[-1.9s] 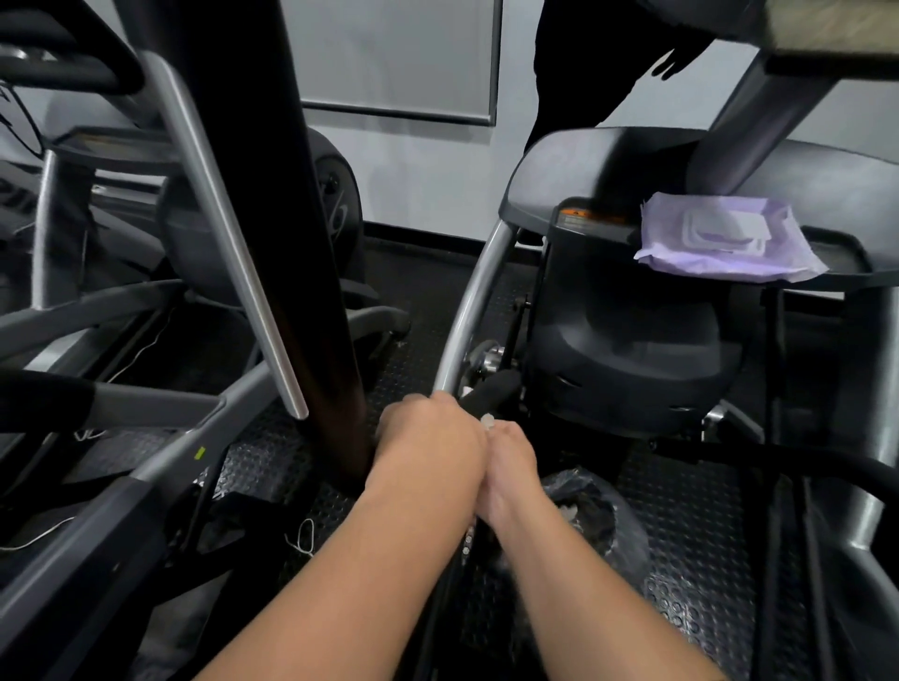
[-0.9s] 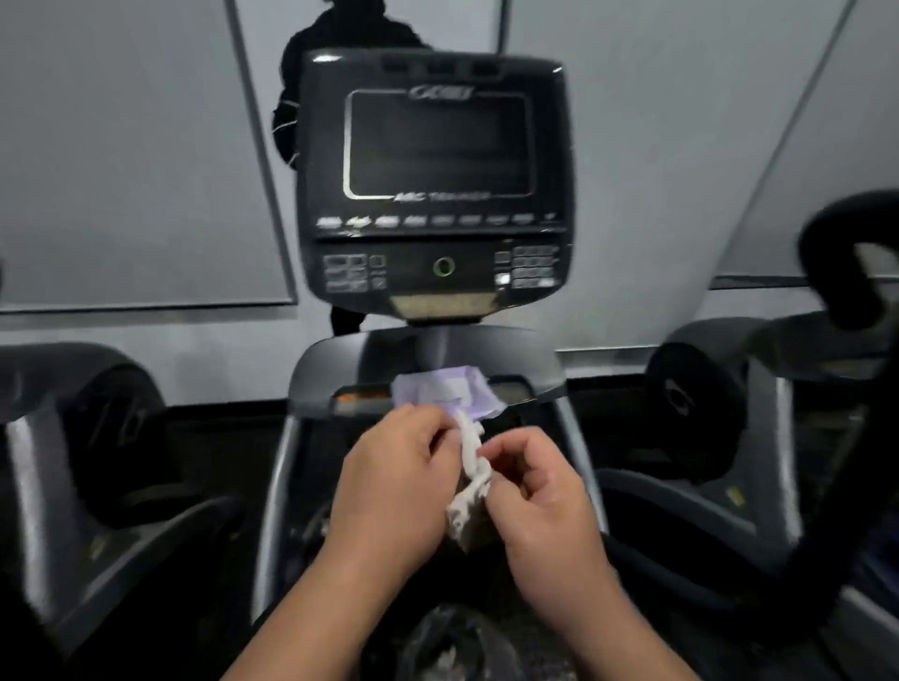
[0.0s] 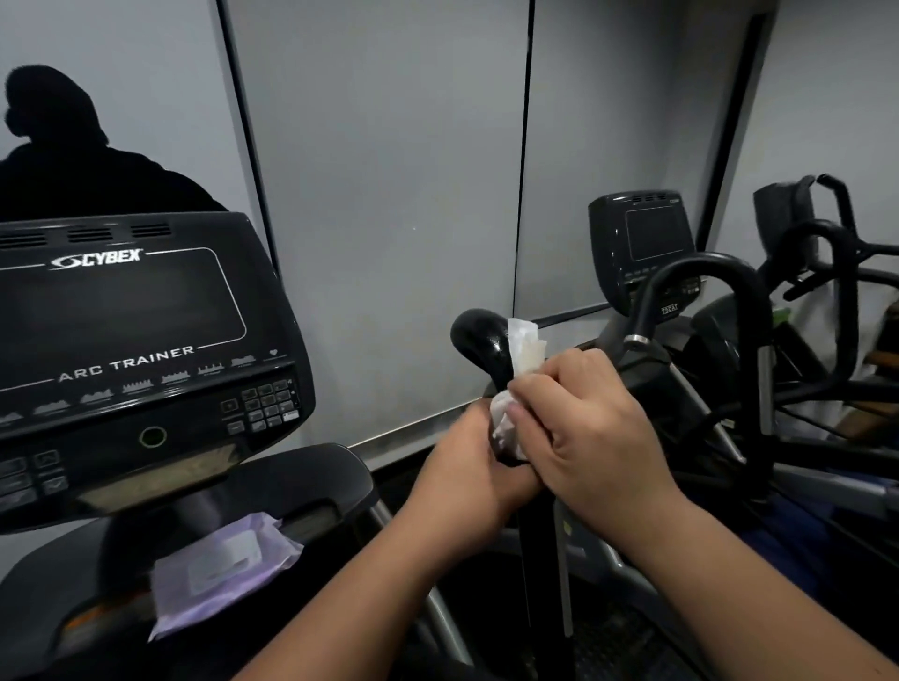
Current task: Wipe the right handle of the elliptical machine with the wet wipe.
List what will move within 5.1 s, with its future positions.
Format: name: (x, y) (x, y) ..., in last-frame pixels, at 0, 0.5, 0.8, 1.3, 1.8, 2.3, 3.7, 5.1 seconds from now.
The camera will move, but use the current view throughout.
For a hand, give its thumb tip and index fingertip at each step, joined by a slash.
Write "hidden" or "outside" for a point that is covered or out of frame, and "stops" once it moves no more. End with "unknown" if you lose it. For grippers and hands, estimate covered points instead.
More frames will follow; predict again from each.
crumpled white wet wipe: (517, 382) (531, 407) (520, 450) (507, 464) (530, 471) (543, 474) (537, 446) (551, 428)
left hand: (550, 463)/(532, 428) (604, 529)/(587, 504) (610, 538)/(595, 511) (586, 549)/(587, 514) (603, 542)/(590, 523) (606, 553)/(590, 526) (614, 559)/(588, 534) (612, 569)/(591, 539)
right hand: (526, 399)/(528, 395) (540, 418)/(551, 423) (539, 466)/(546, 478) (529, 482)/(544, 499) (558, 469)/(558, 476) (573, 475)/(576, 478) (569, 437)/(566, 441) (590, 433)/(580, 428)

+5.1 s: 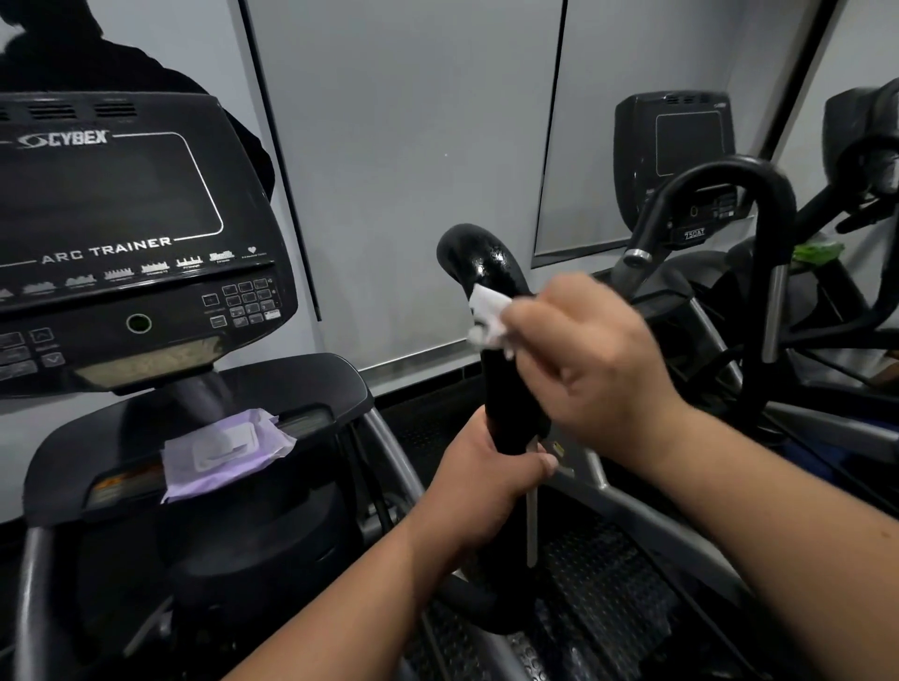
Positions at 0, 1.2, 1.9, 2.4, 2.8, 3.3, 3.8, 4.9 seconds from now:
crumpled white wet wipe: (490, 316) (467, 306) (502, 267) (545, 319) (535, 281) (523, 267) (461, 284) (475, 260)
left hand: (550, 462)/(535, 435) (557, 400)/(525, 359) (561, 409)/(527, 367) (571, 419)/(527, 365) (555, 420)/(528, 373) (558, 418)/(527, 371) (553, 419)/(528, 377) (569, 428)/(532, 376)
right hand: (529, 321)/(521, 318) (501, 308)/(502, 310) (527, 255)/(534, 266) (541, 326)/(550, 336) (537, 281)/(541, 293) (516, 274)/(521, 291) (477, 279)/(493, 289) (484, 248)/(505, 260)

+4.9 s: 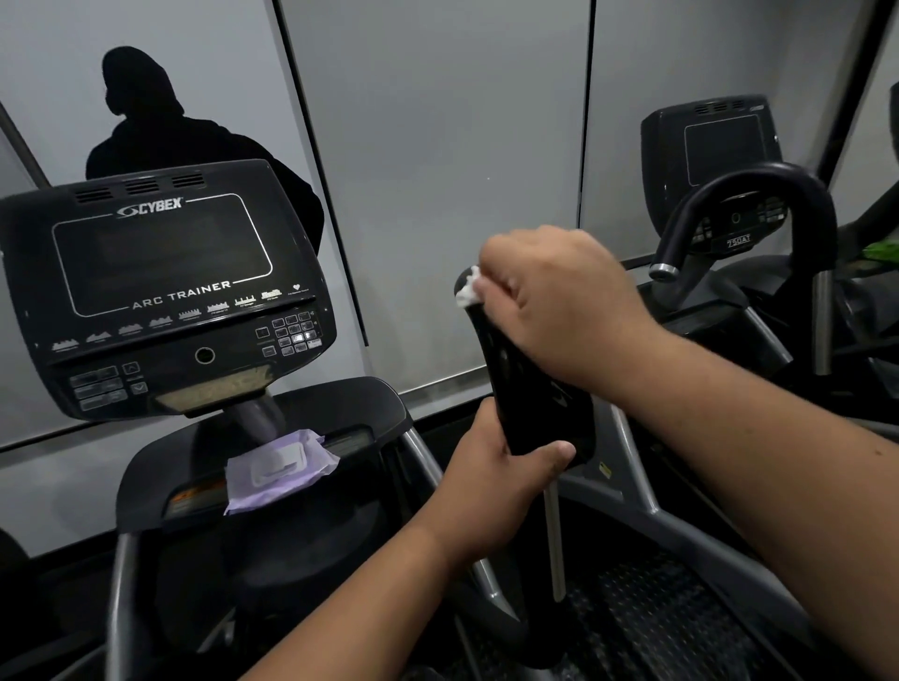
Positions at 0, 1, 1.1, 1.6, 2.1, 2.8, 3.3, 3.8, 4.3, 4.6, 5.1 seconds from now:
crumpled white wet wipe: (469, 291) (481, 275) (470, 288) (516, 283) (524, 288) (528, 299) (505, 270) (474, 278) (469, 285) (465, 289) (460, 295)
left hand: (569, 444)/(538, 394) (570, 455)/(544, 408) (571, 455)/(545, 409) (575, 459)/(547, 409) (570, 460)/(547, 410) (574, 464)/(552, 413) (571, 464)/(550, 418) (580, 469)/(550, 413) (573, 465)/(549, 415) (572, 464)/(551, 411) (584, 469)/(552, 417)
right hand: (477, 280)/(497, 289) (486, 265)/(498, 278) (481, 276)/(495, 291) (526, 288)/(533, 311) (519, 319)/(529, 306) (508, 322)/(516, 308) (502, 269)/(510, 279) (477, 259)/(479, 271) (463, 284)/(465, 286) (464, 292)/(457, 297) (470, 273)/(472, 283)

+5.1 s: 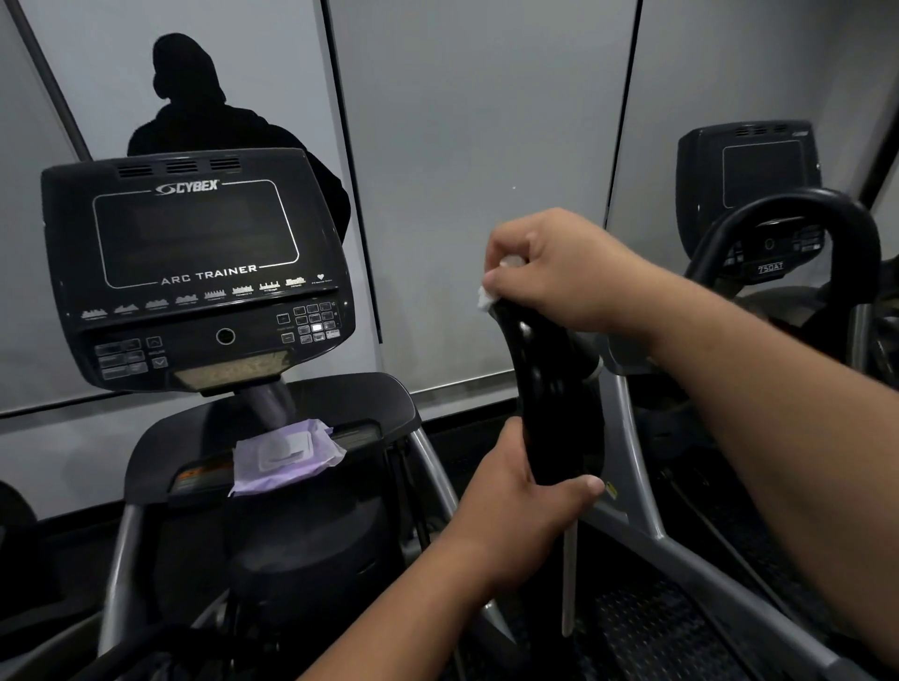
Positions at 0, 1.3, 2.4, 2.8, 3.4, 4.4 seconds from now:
crumpled white wet wipe: (487, 295) (535, 286) (546, 289) (549, 303) (549, 300) (561, 306)
left hand: (601, 482)/(570, 427) (593, 487)/(575, 425) (584, 481)/(580, 418) (585, 483)/(576, 419) (588, 488)/(580, 427) (578, 302)/(526, 292)
right hand: (500, 273)/(501, 283) (537, 283)/(544, 297) (530, 314)/(542, 322) (555, 297)/(547, 307) (553, 304)/(553, 311) (571, 313)/(573, 323)

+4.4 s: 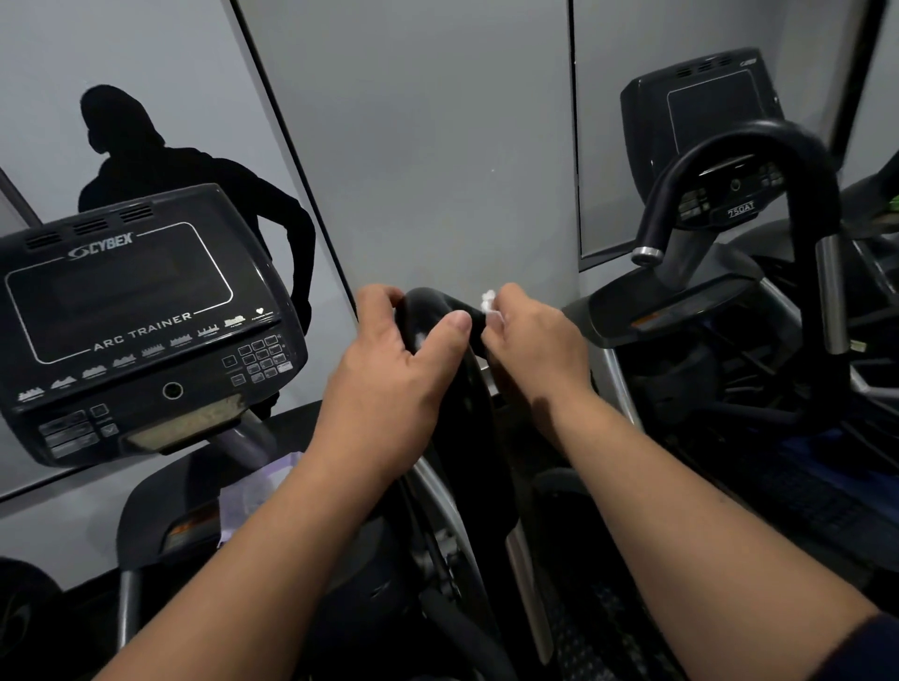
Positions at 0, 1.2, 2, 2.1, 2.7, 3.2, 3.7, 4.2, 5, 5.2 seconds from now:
crumpled white wet wipe: (489, 303) (536, 348) (534, 330) (533, 331) (540, 333) (540, 383) (501, 378) (499, 377) hidden hidden
right hand: (501, 309)/(505, 320) (534, 357)/(535, 362) (537, 326)/(544, 349) (539, 322)/(540, 341) (538, 328)/(544, 347) (546, 375)/(544, 365) (493, 380)/(495, 364) (491, 366)/(488, 359) (435, 347)/(418, 352) (435, 348)/(399, 351)

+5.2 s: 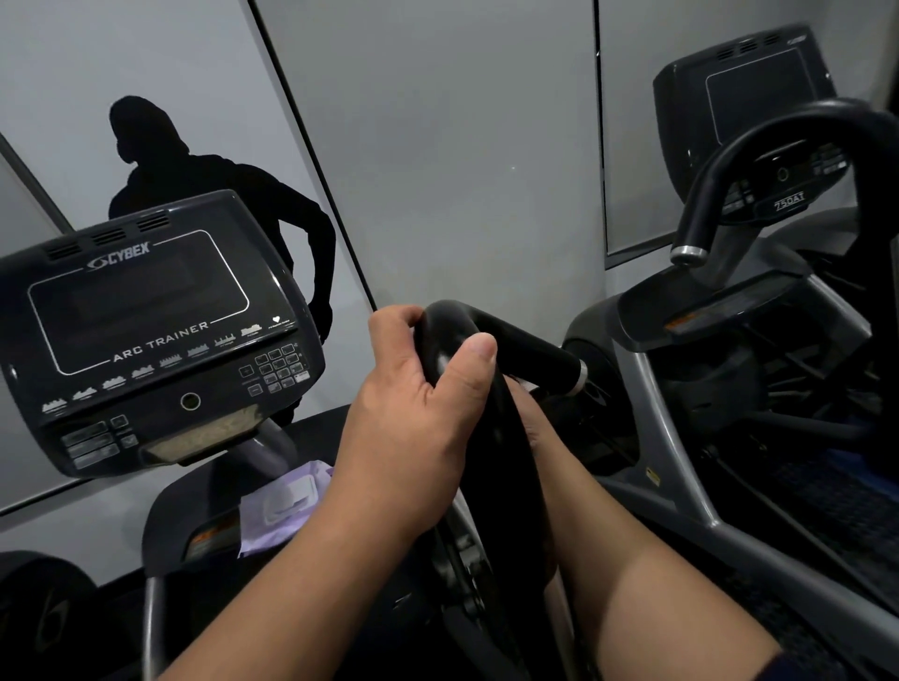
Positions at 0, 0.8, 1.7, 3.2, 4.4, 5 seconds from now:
crumpled white wet wipe: hidden (549, 399) (536, 326) (516, 314) (547, 594) (565, 595)
left hand: (487, 344)/(450, 326) (488, 341)/(450, 322) (483, 341)/(451, 329) (489, 331)/(458, 311) (536, 554)/(545, 506) (539, 554)/(542, 505)
right hand: (456, 365)/(417, 367) (539, 404)/(547, 393) (537, 335)/(531, 344) (524, 296)/(502, 285) (526, 604)/(539, 515) (571, 604)/(554, 555)

